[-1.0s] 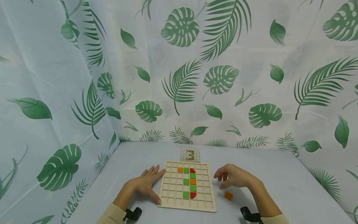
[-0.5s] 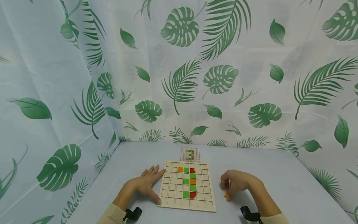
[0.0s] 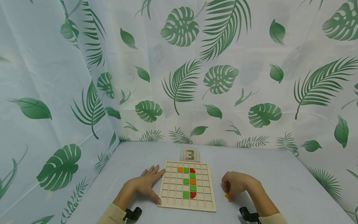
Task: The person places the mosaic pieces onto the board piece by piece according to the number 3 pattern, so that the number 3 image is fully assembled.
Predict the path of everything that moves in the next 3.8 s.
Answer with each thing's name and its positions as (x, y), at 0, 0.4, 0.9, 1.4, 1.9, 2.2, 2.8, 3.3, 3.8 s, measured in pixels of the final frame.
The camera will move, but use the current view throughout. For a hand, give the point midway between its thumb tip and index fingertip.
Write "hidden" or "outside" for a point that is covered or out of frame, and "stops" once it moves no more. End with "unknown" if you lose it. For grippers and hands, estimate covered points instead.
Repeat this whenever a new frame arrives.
orange square mosaic piece: (228, 195) (227, 193) (222, 187) (210, 171) (204, 170) (197, 168) (182, 180) (181, 189) hidden
right hand: (234, 195) (234, 192) (228, 188) (215, 171) (209, 171) (201, 170) (187, 181) (186, 190) unknown

